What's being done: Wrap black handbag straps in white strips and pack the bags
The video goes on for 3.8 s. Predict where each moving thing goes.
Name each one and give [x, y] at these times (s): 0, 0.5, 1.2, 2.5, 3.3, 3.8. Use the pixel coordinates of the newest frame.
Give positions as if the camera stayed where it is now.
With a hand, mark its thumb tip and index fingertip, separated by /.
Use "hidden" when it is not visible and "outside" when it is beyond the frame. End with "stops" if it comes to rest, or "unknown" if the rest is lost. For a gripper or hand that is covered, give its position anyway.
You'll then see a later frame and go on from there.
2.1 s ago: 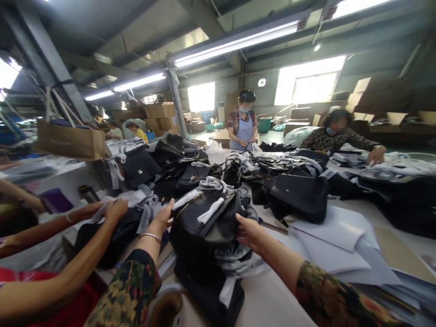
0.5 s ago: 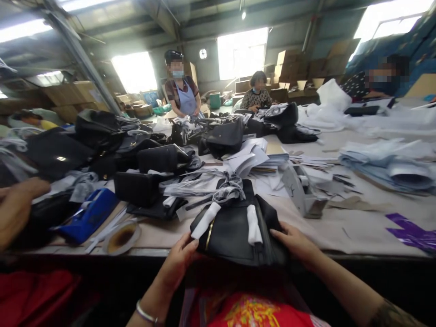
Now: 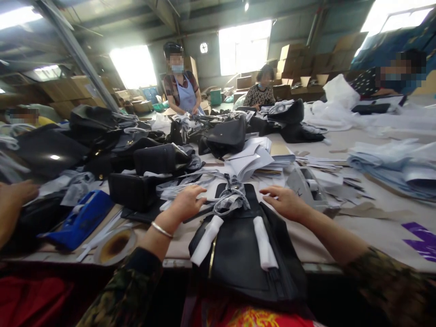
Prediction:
bag strap in white sleeve: [232, 197] [231, 195] [234, 179] [173, 152] [284, 236] [311, 258]
left hand: [205, 199]/[206, 195] [215, 205]/[213, 209] [206, 203]/[200, 209] [91, 120]/[118, 142] outside [250, 207]/[253, 210]
right hand: [265, 197]/[259, 193] [245, 188]/[241, 190] unknown

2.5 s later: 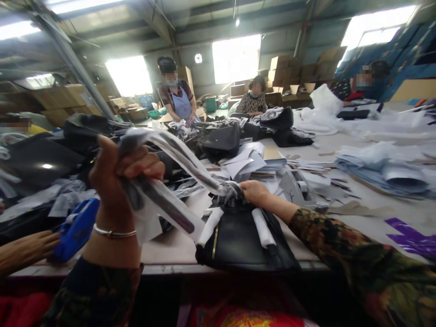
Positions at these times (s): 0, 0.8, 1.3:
bag strap in white sleeve: [170, 159] [270, 229] [297, 251]
left hand: [102, 134]/[123, 151] [300, 320]/[291, 313] [243, 208]/[246, 210]
right hand: [243, 189]/[237, 188] [269, 204]/[248, 196] [317, 246]/[298, 249]

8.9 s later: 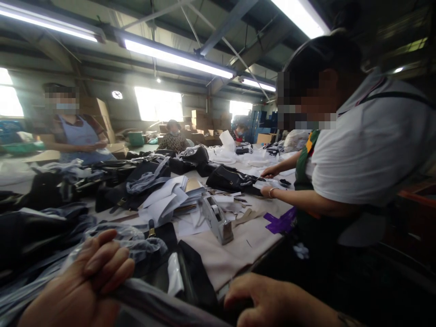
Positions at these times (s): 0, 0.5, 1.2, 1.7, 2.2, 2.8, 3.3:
bag strap in white sleeve: hidden hidden [140, 291] [151, 262] [137, 246] [121, 243] [185, 233]

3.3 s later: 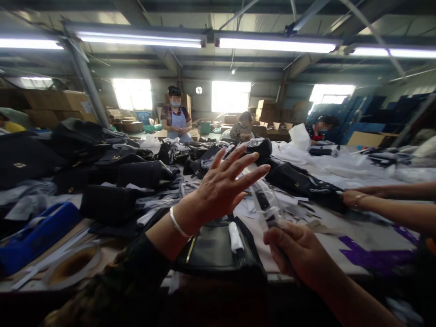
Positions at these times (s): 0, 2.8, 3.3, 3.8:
bag strap in white sleeve: [264, 202] [326, 239] [345, 210] [234, 202]
left hand: [243, 187]/[261, 170] [227, 214]/[223, 212] [348, 258]/[356, 230] [250, 211]/[256, 217]

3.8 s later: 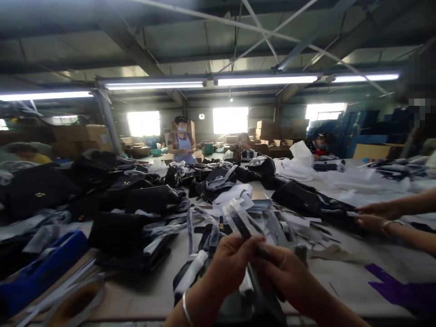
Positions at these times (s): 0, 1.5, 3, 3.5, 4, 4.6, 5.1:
bag strap in white sleeve: [242, 227] [232, 240] [230, 238] [232, 248] [239, 246] [229, 254] [231, 250]
left hand: [258, 237]/[265, 243] [236, 256]/[238, 264] [235, 260]/[234, 270] [239, 274]/[242, 284] [237, 273]/[241, 286] [235, 268]/[236, 277] [230, 262]/[229, 279]
right hand: [252, 257]/[260, 275] [242, 263]/[245, 271] [235, 265]/[240, 280] [235, 268]/[247, 285] [238, 260]/[241, 277] [236, 277]/[234, 283] [237, 282]/[244, 293]

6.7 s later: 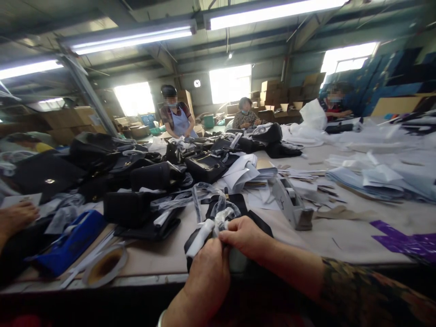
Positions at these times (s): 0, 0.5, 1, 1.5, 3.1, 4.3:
bag strap in white sleeve: [222, 223] [223, 208] [223, 211] [219, 194] [224, 200] [228, 210]
left hand: [233, 244]/[231, 249] [226, 207]/[223, 219] [226, 208]/[222, 220] [218, 188]/[215, 195] [223, 192]/[221, 199] [233, 204]/[228, 220]
right hand: [221, 236]/[236, 239] [224, 224]/[230, 230] [228, 208]/[220, 207] [236, 210]/[231, 208] [230, 215]/[231, 215] [233, 223]/[229, 218]

